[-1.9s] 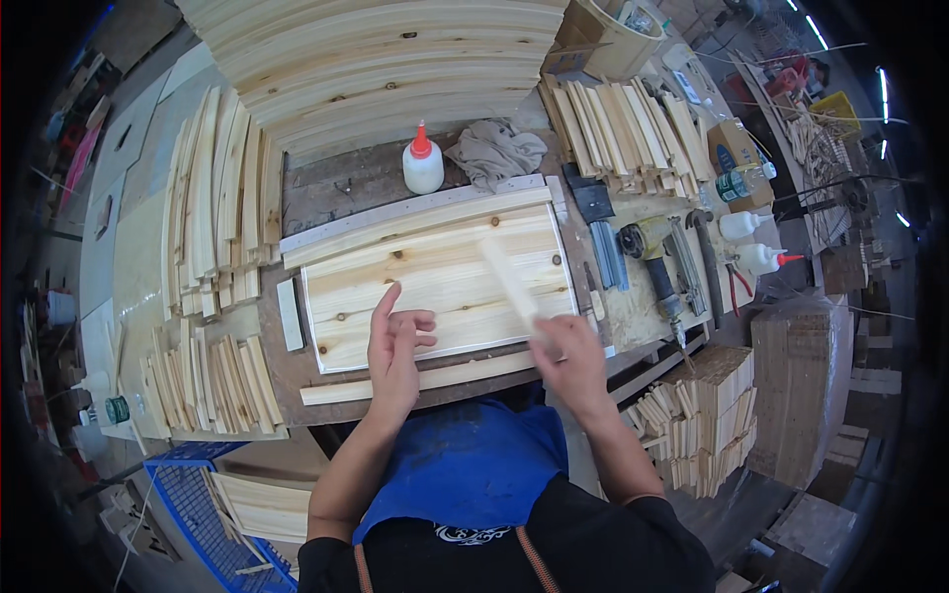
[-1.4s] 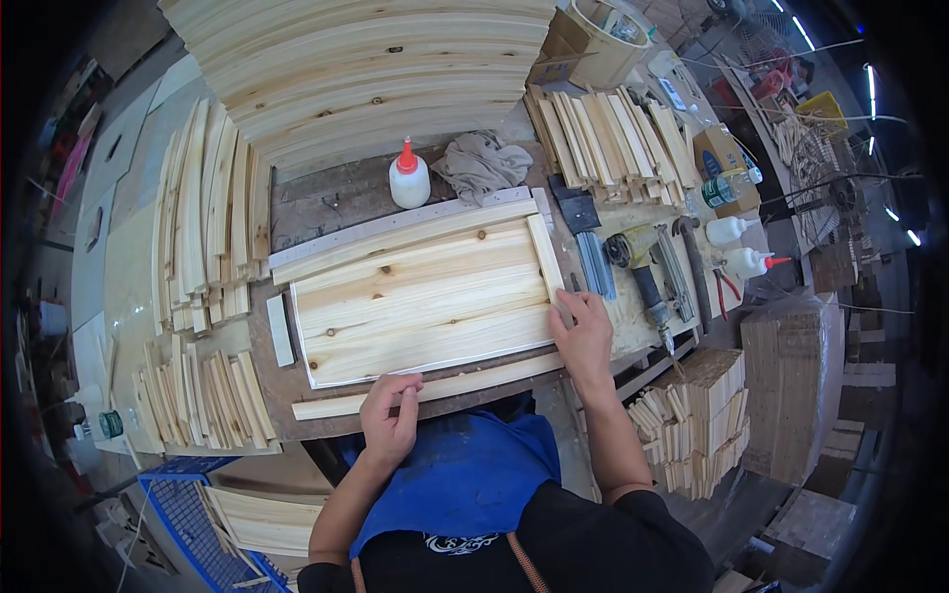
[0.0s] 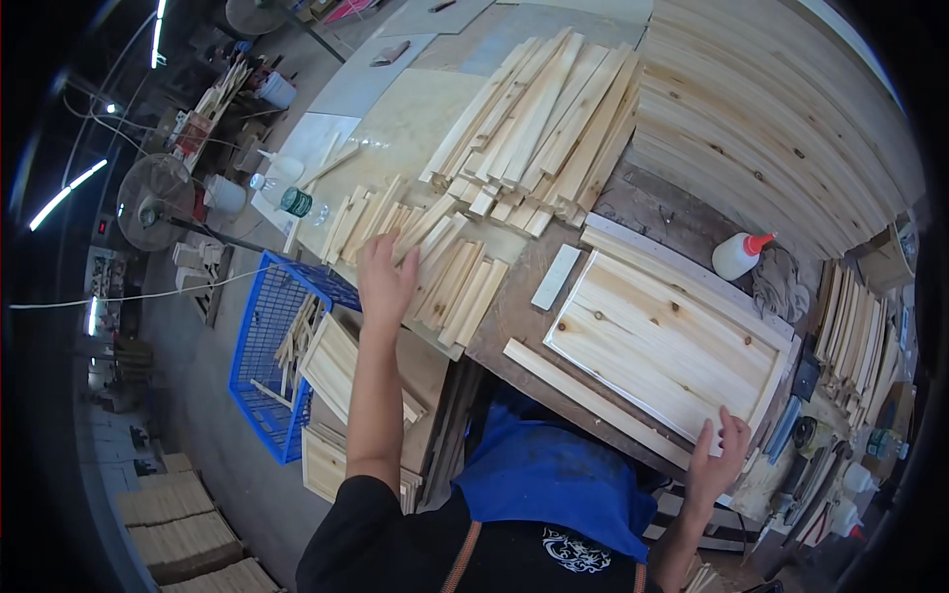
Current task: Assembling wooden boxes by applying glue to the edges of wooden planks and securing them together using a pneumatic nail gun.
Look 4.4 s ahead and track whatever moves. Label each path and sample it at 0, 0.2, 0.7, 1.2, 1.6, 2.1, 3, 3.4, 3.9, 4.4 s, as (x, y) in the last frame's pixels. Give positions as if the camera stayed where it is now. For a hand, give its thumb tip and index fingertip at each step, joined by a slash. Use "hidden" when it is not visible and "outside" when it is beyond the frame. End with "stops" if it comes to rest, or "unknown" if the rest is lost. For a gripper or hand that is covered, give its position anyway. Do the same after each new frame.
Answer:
short wooden strip: (420, 231) (419, 228) (553, 342) (602, 375) (584, 294) (576, 288) (573, 296) stops
long wooden strip: (601, 408) (601, 408) (601, 408) (601, 408) (601, 408) (601, 408) (593, 419) (610, 416) (617, 403) (624, 408)
left hand: (410, 252)/(399, 237) (413, 246)/(405, 237) (535, 361)/(529, 331) (581, 398)/(583, 369) (574, 323)/(576, 294) (572, 304)/(575, 281) (580, 423)/(593, 412) (594, 418)/(610, 409) (605, 407)/(621, 398) (623, 420)/(638, 407)
right hand: (713, 428)/(727, 412) (678, 427)/(691, 409) (600, 400)/(609, 374) (607, 365)/(613, 354) (623, 402)/(635, 382) (620, 438)/(630, 424) (690, 490)/(709, 484) (704, 488)/(718, 481) (711, 478)/(723, 471) (719, 483)/(728, 474)

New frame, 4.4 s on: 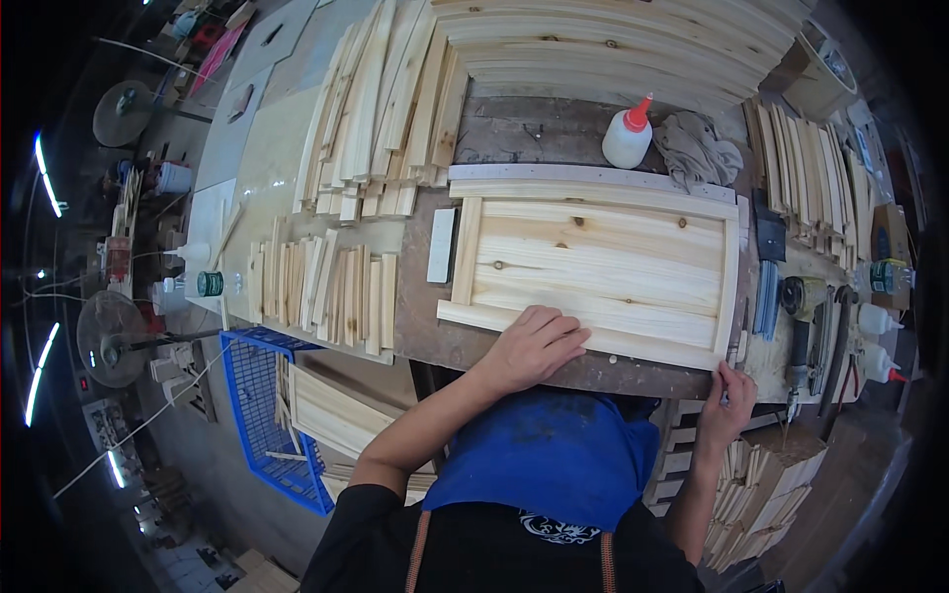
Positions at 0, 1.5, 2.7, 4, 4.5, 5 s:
olive pneumatic nail gun: (802, 317) (802, 317) (803, 313) (780, 239) (787, 250) (787, 263)
left hand: (578, 352)/(585, 334) (557, 350)/(570, 336) (608, 357)/(618, 338) (617, 358)/(625, 341) stops
right hand: (718, 377)/(724, 365) (740, 328)/(763, 312) (791, 332)/(817, 310) (767, 248)/(772, 249) (773, 261)/(773, 255) (771, 273)/(772, 265)

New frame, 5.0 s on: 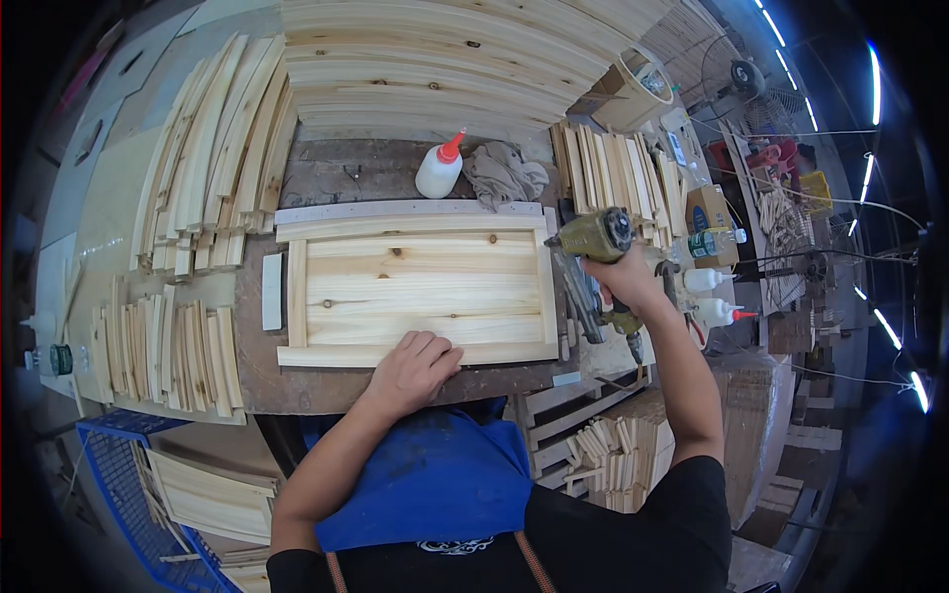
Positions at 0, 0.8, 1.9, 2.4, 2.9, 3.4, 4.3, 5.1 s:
short wooden strip: (547, 286) (547, 286) (547, 286) (547, 286) (547, 286) (542, 278) (529, 272) (537, 278)
olive pneumatic nail gun: (598, 254) (602, 302) (604, 366) (652, 307) (634, 288) (628, 292) stops
right hand: (583, 265)/(583, 258) (585, 316)/(587, 312) (587, 371)/(590, 353) (635, 322)/(646, 311) (615, 308)/(637, 288) (551, 315)/(553, 298) (554, 311)/(560, 294) (544, 312)/(549, 297)

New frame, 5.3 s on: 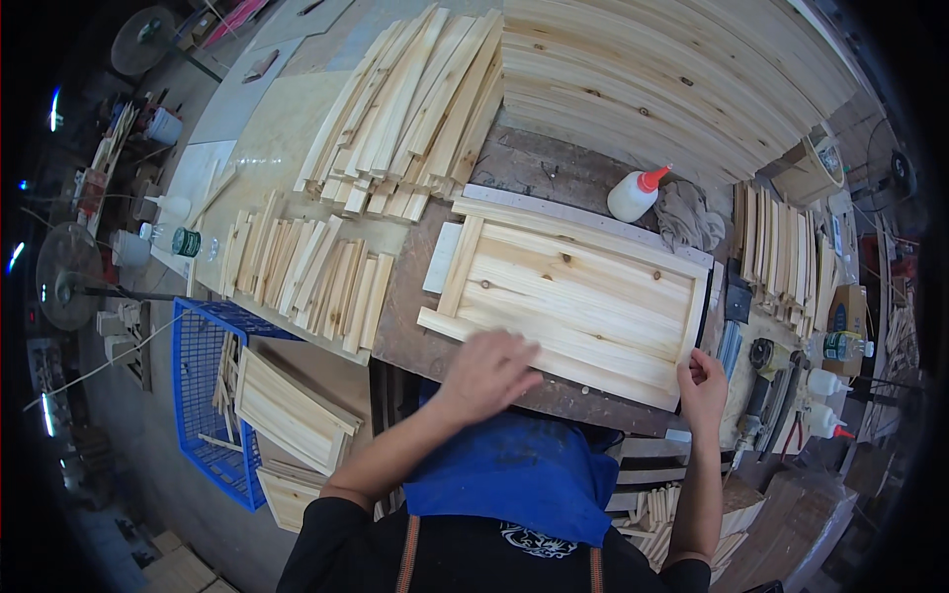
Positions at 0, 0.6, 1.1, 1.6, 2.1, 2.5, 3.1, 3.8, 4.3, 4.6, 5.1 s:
olive pneumatic nail gun: (764, 372) (768, 373) (792, 359) (696, 269) (682, 264) (657, 247) (595, 227) (506, 201) (502, 212) (493, 222) (478, 268)
left hand: (523, 365)/(524, 332) (512, 372)/(530, 362) (517, 375)/(536, 362) (526, 376)/(543, 361) (529, 383)/(545, 362) (532, 380)/(549, 360) (538, 381)/(552, 359) (545, 381)/(554, 361) (548, 381)/(555, 361) stops
right hand: (683, 366)/(691, 353) (751, 403)/(774, 393) (778, 375)/(786, 369) (690, 287)/(698, 295) (680, 282)/(687, 287) (656, 263)/(663, 262) (602, 246)/(607, 239) (529, 219)/(540, 219) (525, 231)/(538, 228) (525, 243)/(535, 236) (518, 288)/(520, 267)

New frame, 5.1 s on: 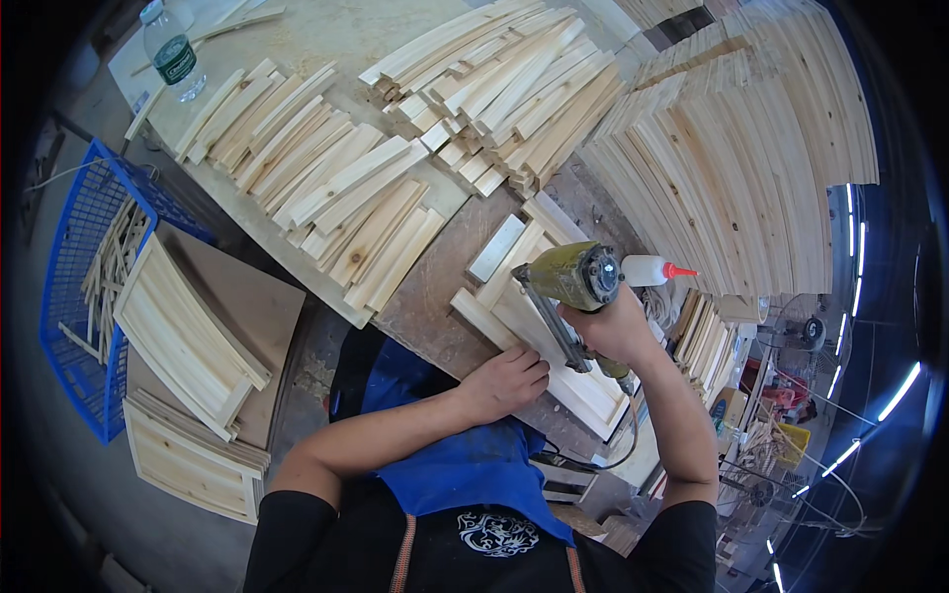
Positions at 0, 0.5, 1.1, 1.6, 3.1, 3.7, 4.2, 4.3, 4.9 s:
short wooden strip: (633, 390) (633, 390) (633, 390) (633, 390) (633, 390) (633, 390) (637, 395) (649, 400) hidden
short wooden strip: (506, 270) (506, 270) (506, 270) (506, 270) (506, 270) (506, 270) (521, 265) (540, 268) hidden
long wooden strip: (534, 366) (534, 366) (534, 366) (534, 366) (534, 366) (534, 366) (551, 385) (575, 385) hidden
knotty pine panel: (552, 323) (552, 323) (552, 323) (552, 323) (552, 323) (552, 323) (573, 334) (588, 336) (707, 235)
olive pneumatic nail gun: (572, 289) (553, 318) (550, 324) (605, 376) (613, 436) (669, 439) (650, 428) (654, 427) hidden
left hand: (531, 390)/(534, 382) (529, 392)/(534, 379) (527, 391)/(533, 380) (505, 384)/(516, 370) (477, 347)/(481, 341) (505, 384)/(527, 365) (530, 391)/(549, 371) (555, 389)/(572, 369) (726, 447)/(726, 288)
right hand: (561, 311)/(563, 293) (541, 340)/(542, 324) (541, 353)/(535, 328) (590, 397)/(591, 371) (600, 450)/(603, 430) (651, 449)/(667, 436) (634, 437)/(660, 434) (635, 438)/(662, 435) (652, 339)/(672, 331)

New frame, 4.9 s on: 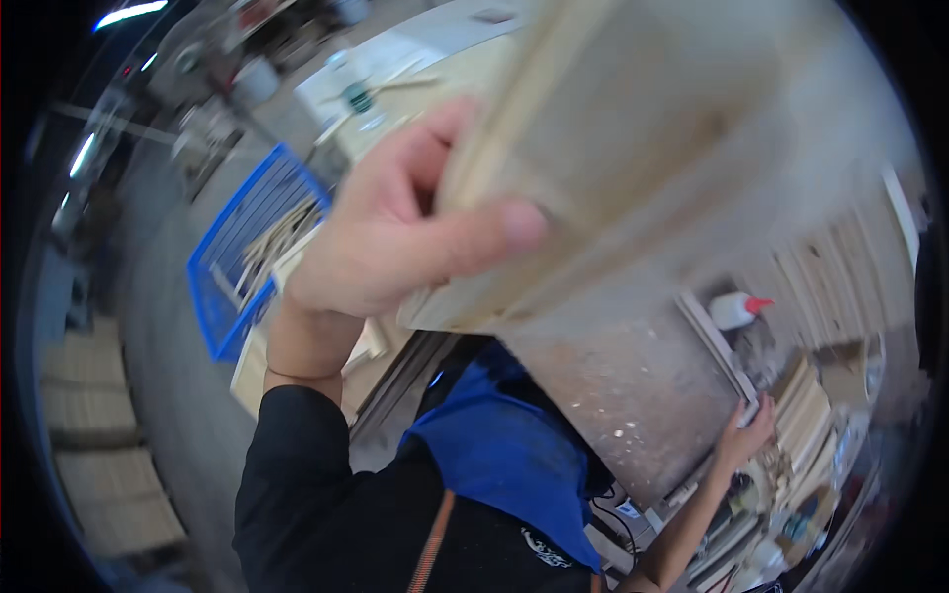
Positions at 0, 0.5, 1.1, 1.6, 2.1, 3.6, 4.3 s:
knotty pine panel: (652, 178) (263, 207) (317, 294) (323, 316) (343, 304) (642, 156) (747, 292)
stack of framed wooden panels: (328, 306) (328, 306) (328, 306) (328, 306) (321, 292) (635, 185) (753, 325)
left hand: (526, 224)/(527, 142) (282, 259)/(264, 244) (339, 293)/(316, 280) (303, 344)/(312, 358) (333, 338)/(343, 345) (564, 329)/(555, 246) (595, 382)/(600, 277)
right hand: (745, 402)/(767, 394) (752, 355)/(767, 351) (698, 406)/(713, 389) (500, 395)/(492, 372) (427, 360)/(428, 335) (433, 309)/(431, 297) (663, 375)/(657, 345)

